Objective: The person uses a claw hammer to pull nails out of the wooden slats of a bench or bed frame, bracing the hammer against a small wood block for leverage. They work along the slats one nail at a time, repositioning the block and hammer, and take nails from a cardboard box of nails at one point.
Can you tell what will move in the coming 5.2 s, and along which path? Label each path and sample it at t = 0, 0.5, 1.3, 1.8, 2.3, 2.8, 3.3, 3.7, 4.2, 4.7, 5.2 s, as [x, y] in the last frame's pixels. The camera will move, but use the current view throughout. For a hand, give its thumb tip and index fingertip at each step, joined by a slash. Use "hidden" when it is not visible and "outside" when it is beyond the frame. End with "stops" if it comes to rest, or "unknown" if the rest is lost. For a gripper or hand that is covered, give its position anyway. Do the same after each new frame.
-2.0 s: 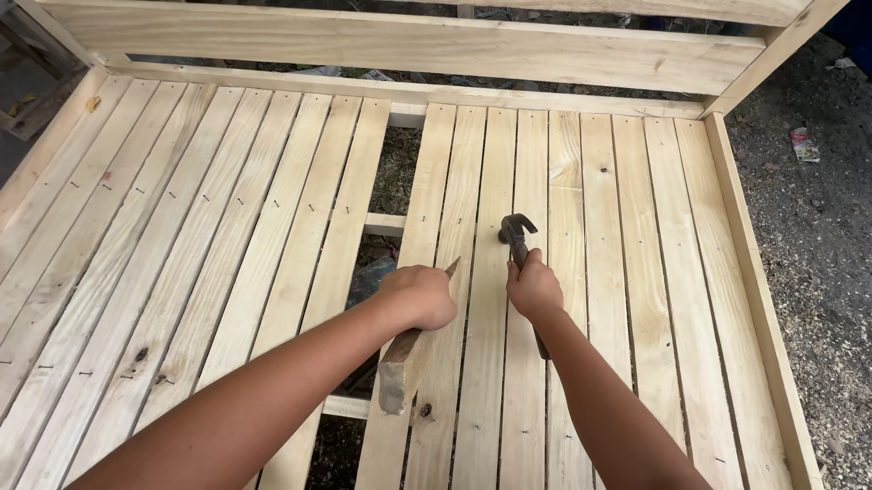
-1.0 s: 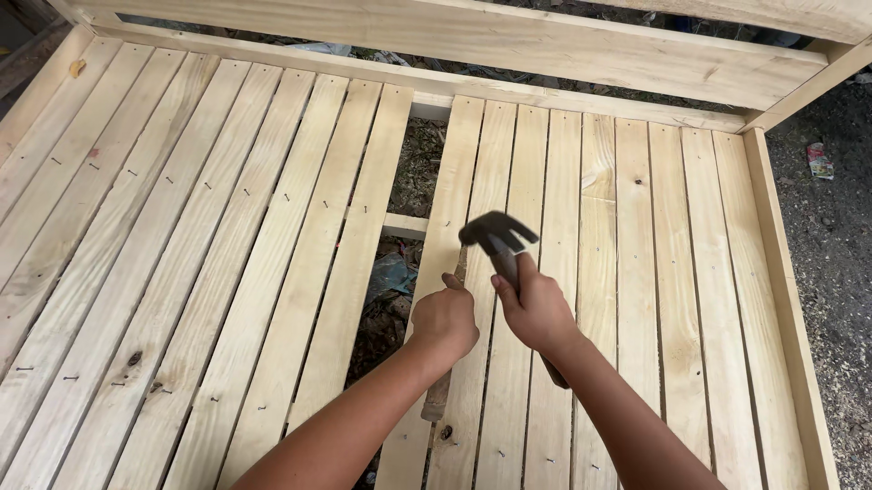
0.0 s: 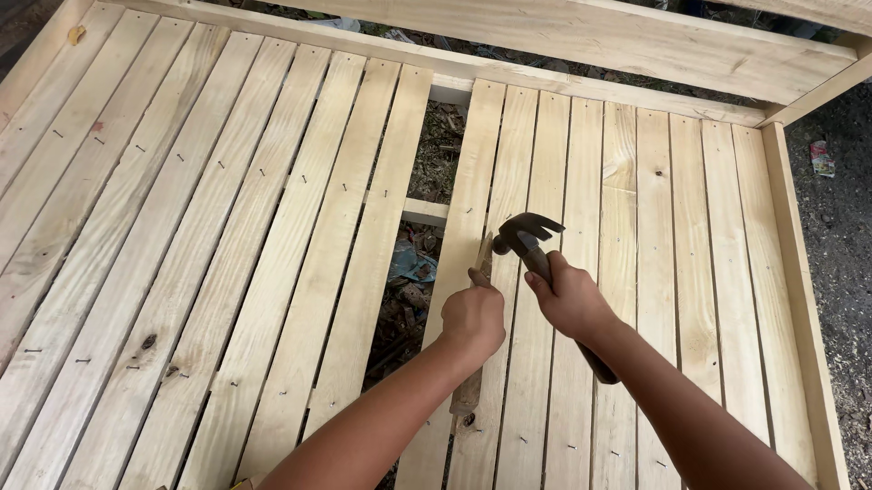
claw hammer with dark wooden handle: [548, 276] [545, 240] [558, 238] [574, 226] [537, 249] [542, 275] [542, 277] [552, 287] [560, 288] [547, 276] [532, 243]
tapered wood block: [474, 333] [479, 321] [477, 280] [475, 273] [472, 283] [413, 311] [412, 298] [415, 290] [412, 317] [405, 289] [412, 306]
left hand: [479, 320]/[466, 265] [486, 300]/[484, 289] [479, 254]/[477, 258] [485, 253]/[479, 251] [483, 258]/[477, 257] [418, 279]/[403, 258] [422, 284]/[396, 271] [426, 293]/[398, 245] [421, 315]/[398, 274] [414, 287]/[392, 243] [420, 304]/[409, 260]
right hand: [526, 269]/[546, 276] [522, 221]/[537, 229] [554, 220]/[561, 230] [559, 220]/[569, 217] [524, 243]/[543, 248] [526, 269]/[543, 280] [524, 275]/[543, 277] [545, 298]/[546, 314] [542, 302]/[550, 317] [532, 294]/[540, 303] [513, 263]/[522, 272]

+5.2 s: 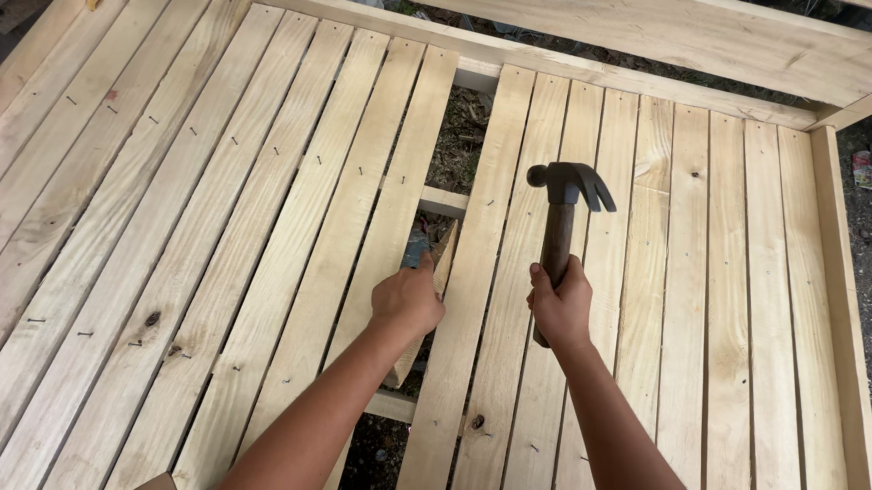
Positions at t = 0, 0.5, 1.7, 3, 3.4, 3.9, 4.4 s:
claw hammer with dark wooden handle: [556, 242] [518, 237] [519, 237] [405, 372] [455, 340] [699, 299] [697, 197]
tapered wood block: [424, 302] [423, 296] [407, 279] [552, 324] [552, 324] [552, 324] [517, 302]
open cardboard box of nails: [157, 483] [157, 483] [157, 483] outside [276, 443] [566, 182] [554, 187]
left hand: [431, 300]/[422, 252] [434, 294]/[424, 250] [422, 271]/[395, 228] outside/[193, 437] [219, 444]/[209, 376] [531, 195]/[503, 168] [527, 330]/[520, 259]
right hand: [533, 262]/[542, 273] [502, 244]/[513, 252] [508, 244]/[529, 247] [395, 394]/[404, 401] [442, 361]/[449, 370] [657, 315]/[661, 327] [650, 225]/[682, 249]

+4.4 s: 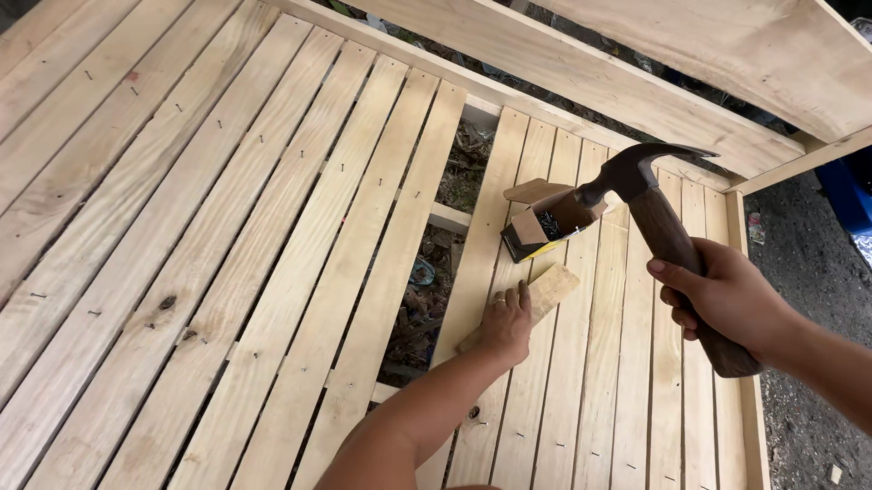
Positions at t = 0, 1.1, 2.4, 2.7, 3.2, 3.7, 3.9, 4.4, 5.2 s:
claw hammer with dark wooden handle: [670, 245] [455, 203] [471, 270] [490, 306] stops
tapered wood block: [519, 312] [263, 234] [244, 212] [229, 202] [234, 207] stops
left hand: [520, 336]/[521, 277] [300, 262]/[268, 221] [223, 222]/[260, 186] [266, 253]/[308, 233] [367, 302]/[403, 280] [375, 298]/[394, 289] [374, 298]/[394, 291] [380, 298]/[397, 285] [403, 271]/[361, 213]
right hand: [643, 260]/[660, 277] [441, 224]/[447, 216] [453, 288]/[461, 290] [481, 327]/[492, 320] [397, 232]/[422, 222] [357, 223]/[408, 225] [358, 223]/[410, 224] [397, 227]/[419, 215] [466, 282]/[487, 284]

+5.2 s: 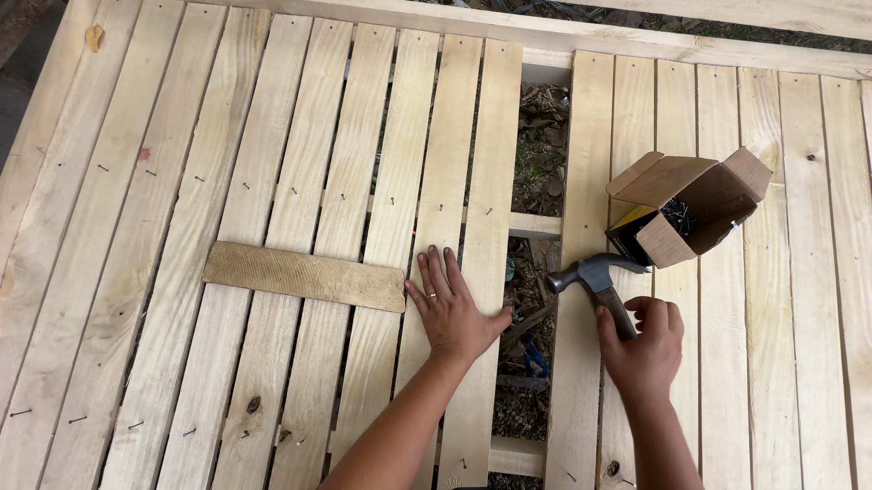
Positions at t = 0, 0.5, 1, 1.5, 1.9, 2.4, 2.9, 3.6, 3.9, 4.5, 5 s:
claw hammer with dark wooden handle: [621, 324] [621, 324] [620, 333] [579, 316] [566, 313] [561, 311] [585, 297] [579, 228] [638, 173] [592, 254] [528, 252]
left hand: [506, 310]/[442, 252] [506, 309]/[439, 250] [505, 307]/[444, 250] [508, 288]/[436, 235] [504, 285]/[436, 234] [503, 288]/[437, 235] [510, 282]/[445, 244] [509, 290]/[451, 268] [507, 290]/[452, 268] [505, 289]/[451, 264] [512, 313]/[455, 278]
right hand: [589, 313]/[616, 310] [514, 298]/[518, 286] [593, 327]/[623, 323] [557, 292]/[562, 298] [563, 287]/[556, 292] [547, 288]/[546, 292] [564, 299]/[584, 268] [554, 226]/[562, 236] [610, 176]/[612, 184] [562, 267]/[583, 243] [508, 251]/[537, 219]

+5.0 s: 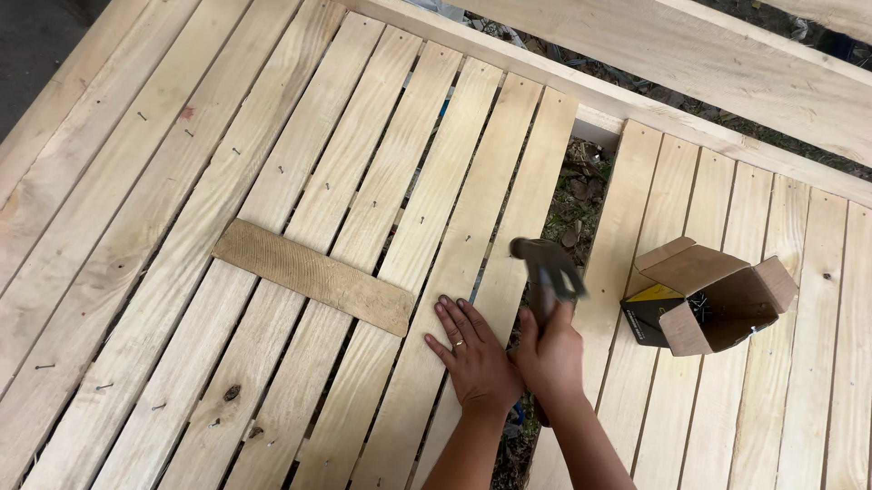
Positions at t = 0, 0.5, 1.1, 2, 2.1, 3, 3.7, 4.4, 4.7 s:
claw hammer with dark wooden handle: [545, 310] [548, 301] [539, 331] [517, 337] [518, 338] [514, 336] [519, 335] [526, 341] [561, 301]
tapered wood block: [313, 278] [313, 278] [313, 278] [246, 266] [245, 265] [380, 310] [376, 318] [388, 346] [390, 346]
left hand: [509, 361]/[460, 311] [492, 347]/[454, 303] [329, 267]/[342, 258] [297, 318]/[316, 257] [298, 314]/[304, 254] [423, 262]/[398, 243] [357, 392]/[358, 291] [365, 413]/[379, 304] [373, 408]/[386, 300]
right hand: [524, 303]/[559, 279] [528, 293]/[545, 302] [531, 306]/[529, 319] [499, 323]/[514, 338] [501, 323]/[515, 337] [498, 322]/[516, 334] [502, 322]/[517, 335] [508, 323]/[513, 331] [530, 309]/[544, 312]

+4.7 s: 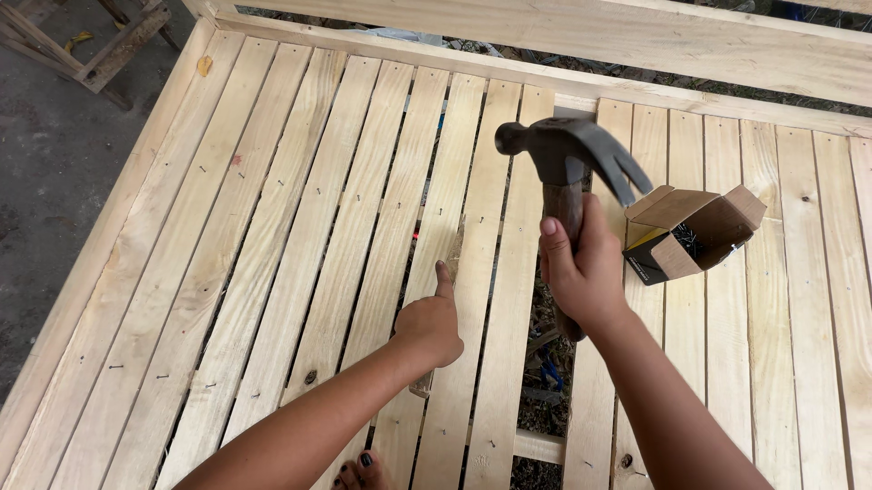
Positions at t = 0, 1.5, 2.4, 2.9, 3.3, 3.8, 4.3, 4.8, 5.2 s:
claw hammer with dark wooden handle: [565, 218] [537, 185] [546, 216] [533, 231] [515, 249] [507, 249] [511, 249] [519, 257] [507, 247]
tapered wood block: [439, 308] [430, 295] [431, 283] [429, 282] [428, 281] [429, 282] [427, 294] [431, 308] [429, 305]
left hand: [438, 344]/[432, 263] [434, 309]/[433, 244] [446, 297]/[437, 289] [445, 297]/[438, 290] [445, 295]/[439, 292] [447, 295]/[441, 293] [445, 298]/[437, 282] [429, 317]/[428, 259] [429, 310]/[425, 307]
right hand: [543, 226]/[555, 232] [517, 173]/[527, 190] [526, 208]/[542, 214] [514, 222]/[530, 235] [496, 248]/[516, 254] [491, 243]/[509, 249] [497, 254]/[515, 262] [504, 257]/[517, 267] [492, 246]/[505, 257]

